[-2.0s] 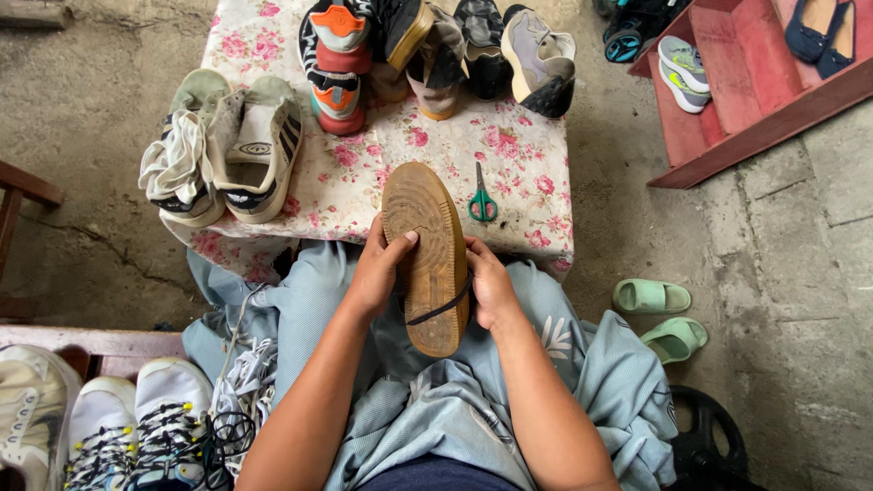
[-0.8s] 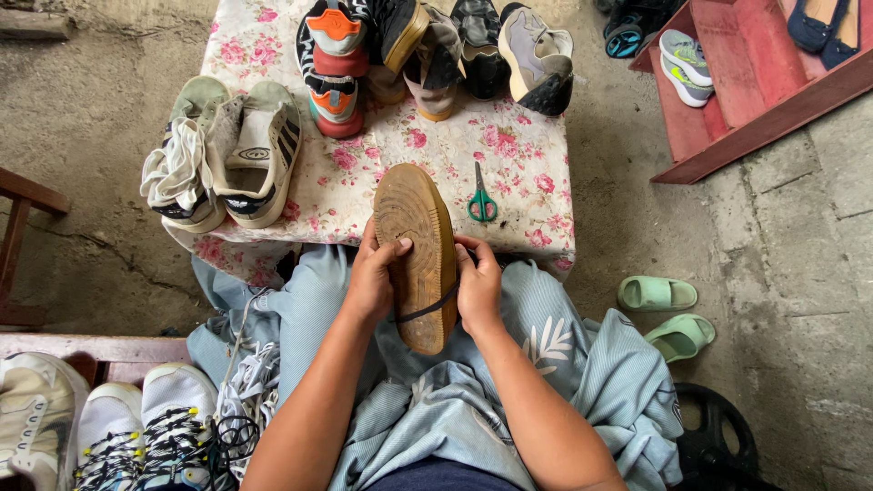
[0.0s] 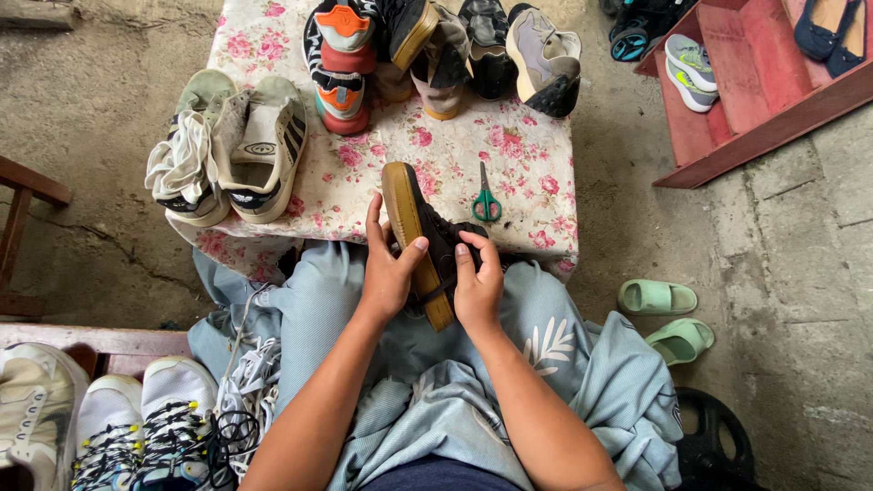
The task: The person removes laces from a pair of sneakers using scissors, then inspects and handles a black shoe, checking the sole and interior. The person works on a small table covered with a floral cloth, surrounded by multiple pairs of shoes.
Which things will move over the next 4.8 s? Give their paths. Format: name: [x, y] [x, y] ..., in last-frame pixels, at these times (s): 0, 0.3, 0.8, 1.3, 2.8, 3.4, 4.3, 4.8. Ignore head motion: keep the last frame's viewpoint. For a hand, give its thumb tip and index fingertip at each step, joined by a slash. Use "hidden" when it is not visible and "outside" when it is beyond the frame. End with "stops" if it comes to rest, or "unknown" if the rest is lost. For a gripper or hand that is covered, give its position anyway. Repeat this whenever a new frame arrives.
black sneaker with gum sole: [424, 245] [423, 245] [429, 240] [451, 226] [440, 224] [440, 241] [428, 232] [418, 213]
left hand: [422, 241]/[374, 197] [402, 239]/[377, 191] [398, 239]/[390, 193] [423, 248]/[419, 223] [423, 252]/[399, 221] [423, 235]/[411, 215] [404, 228]/[411, 215] [419, 236]/[383, 196]
right hand: [459, 246]/[460, 235] [446, 260]/[450, 230] [453, 263]/[453, 241] [460, 258]/[460, 240] [447, 258]/[447, 242] [463, 249]/[463, 232] [440, 281]/[450, 241] [436, 278]/[441, 266]

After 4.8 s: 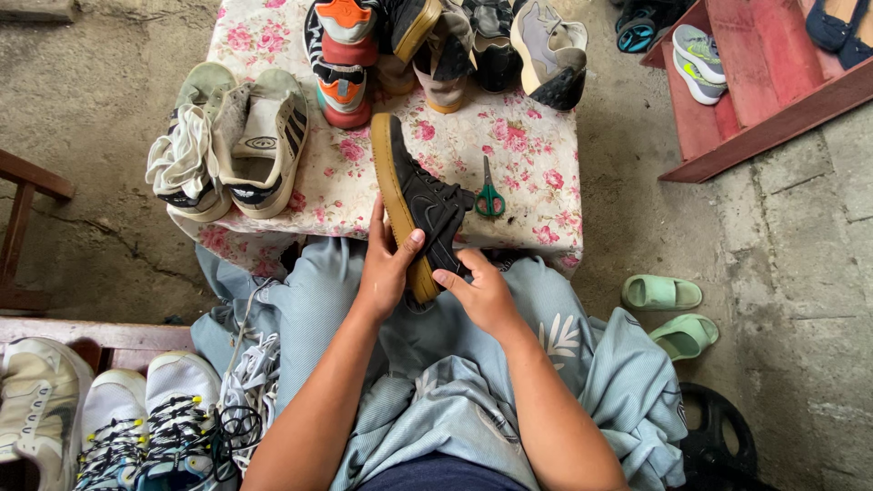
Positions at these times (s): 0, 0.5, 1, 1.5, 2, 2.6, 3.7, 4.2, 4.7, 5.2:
black sneaker with gum sole: [419, 209] [453, 193] [448, 177] [454, 176] [457, 185] [457, 185] [457, 185] [457, 185] [433, 192] [436, 186]
unlaced beige sneaker with black stripes: [263, 143] [263, 143] [273, 135] [293, 141] [395, 205] [415, 223] [277, 154] [275, 169] stops
left hand: [420, 232]/[384, 192] [347, 203]/[333, 179] [292, 182]/[271, 152] [285, 171]/[273, 157] [374, 268]/[374, 254] [348, 259]/[338, 230] [244, 176]/[241, 174] [242, 160]/[226, 160] [355, 209]/[344, 180] [402, 209]/[415, 216]
right hand: [437, 274]/[442, 262] [448, 247]/[463, 240] [427, 235]/[439, 224] [423, 241]/[430, 229] [404, 270]/[425, 221] [433, 273]/[427, 229] [431, 259]/[438, 226] [433, 256]/[444, 221] [432, 246]/[443, 231] [439, 217]/[444, 217]

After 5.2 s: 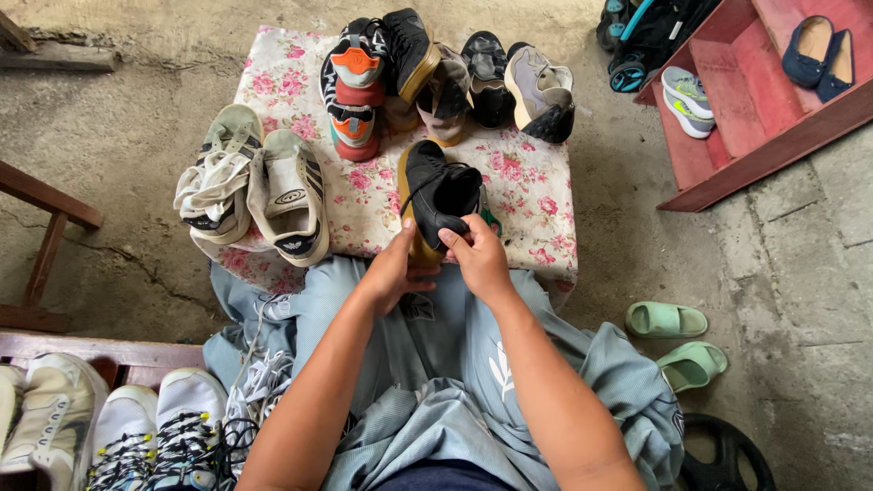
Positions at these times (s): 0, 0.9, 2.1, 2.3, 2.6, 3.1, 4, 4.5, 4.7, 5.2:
black sneaker with gum sole: [436, 199] [428, 174] [412, 214] [399, 218] [414, 220] [439, 230] [445, 227] [431, 232] [434, 233] [440, 230]
left hand: [408, 224]/[421, 232] [418, 236]/[408, 212] [381, 229]/[406, 217] [358, 219]/[395, 206] [367, 209]/[406, 205] [409, 231]/[398, 226] [444, 242]/[443, 231] [372, 204]/[369, 198] [413, 219]/[403, 199] [447, 243]/[443, 235]
right hand: [442, 231]/[446, 231] [433, 265]/[435, 247] [420, 289]/[427, 272] [429, 279]/[439, 257] [445, 261]/[453, 232] [459, 245]/[465, 236] [454, 244]/[466, 237] [454, 240]/[470, 244] stops

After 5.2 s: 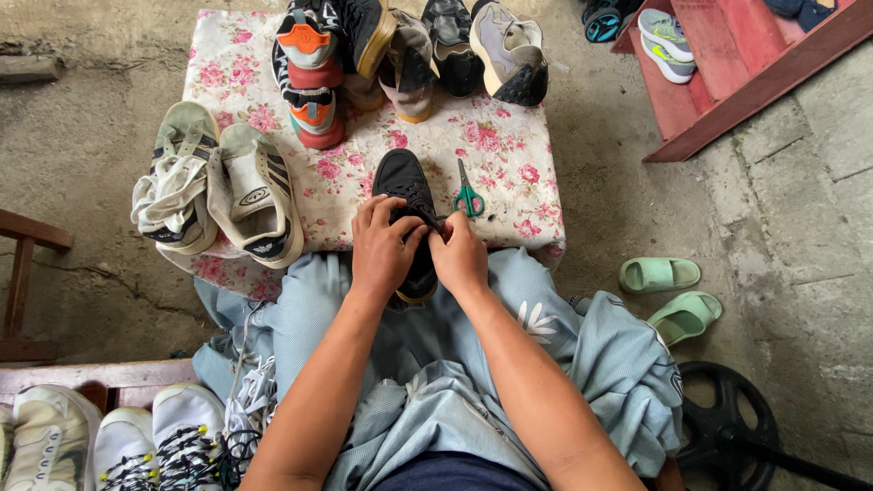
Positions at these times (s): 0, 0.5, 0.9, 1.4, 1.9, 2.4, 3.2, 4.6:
left hand: [421, 232]/[417, 223] [372, 220]/[343, 197] [385, 235]/[372, 211] [380, 228]/[366, 210] [383, 228]/[371, 219] [385, 228]/[374, 225] [384, 228]/[373, 224] [362, 217]/[356, 221]
right hand: [432, 230]/[446, 229] [433, 224]/[448, 227] [407, 228]/[409, 204] [435, 192]/[440, 191] [400, 227]/[401, 213] [409, 214]/[412, 210] [417, 208]/[420, 207] [435, 213]/[447, 218]

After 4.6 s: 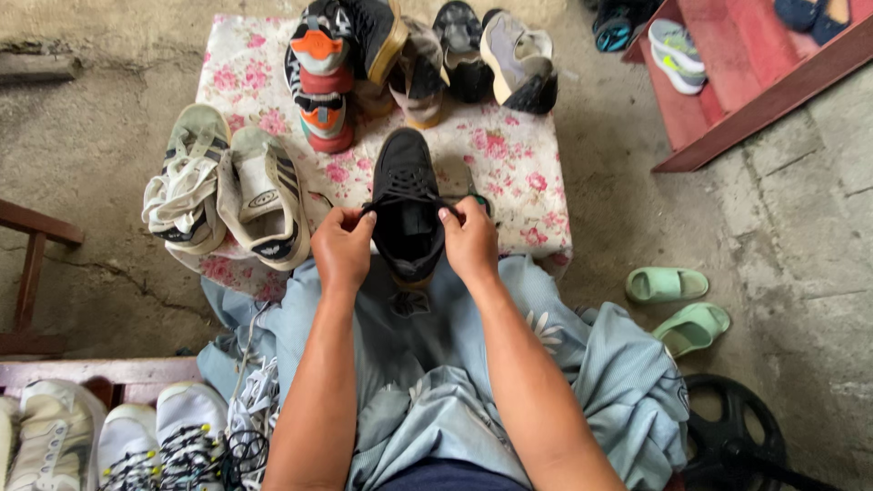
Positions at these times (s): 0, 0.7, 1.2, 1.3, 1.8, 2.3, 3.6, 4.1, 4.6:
left hand: [370, 214]/[363, 218] [424, 212]/[423, 200] [349, 192]/[347, 191] [359, 198]/[349, 191] [420, 217]/[416, 202] [413, 206]/[409, 200] [332, 193]/[334, 189] [408, 232]/[365, 196] [391, 223]/[380, 220]
right hand: [442, 212]/[455, 217] [437, 213]/[450, 215] [439, 211]/[453, 217] [438, 211]/[451, 216] [434, 213]/[448, 215] [434, 215]/[446, 217] [436, 214]/[449, 216] [432, 216]/[446, 220] [403, 229]/[403, 210]

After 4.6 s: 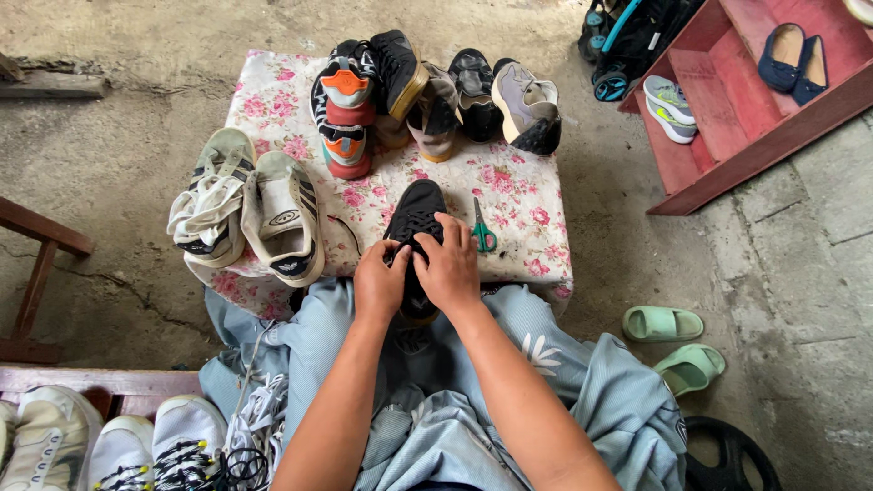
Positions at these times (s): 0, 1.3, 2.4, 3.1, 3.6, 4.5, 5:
left hand: [406, 248]/[396, 245] [407, 246]/[397, 245] [408, 245]/[397, 245] [411, 246]/[399, 243] [410, 249]/[398, 241] [437, 239]/[435, 220] [381, 213]/[375, 219]
right hand: [418, 255]/[420, 236] [417, 248]/[421, 240] [428, 240]/[432, 237] [470, 227]/[481, 222] [441, 251]/[455, 252] [447, 246]/[461, 249] [449, 244]/[463, 246]

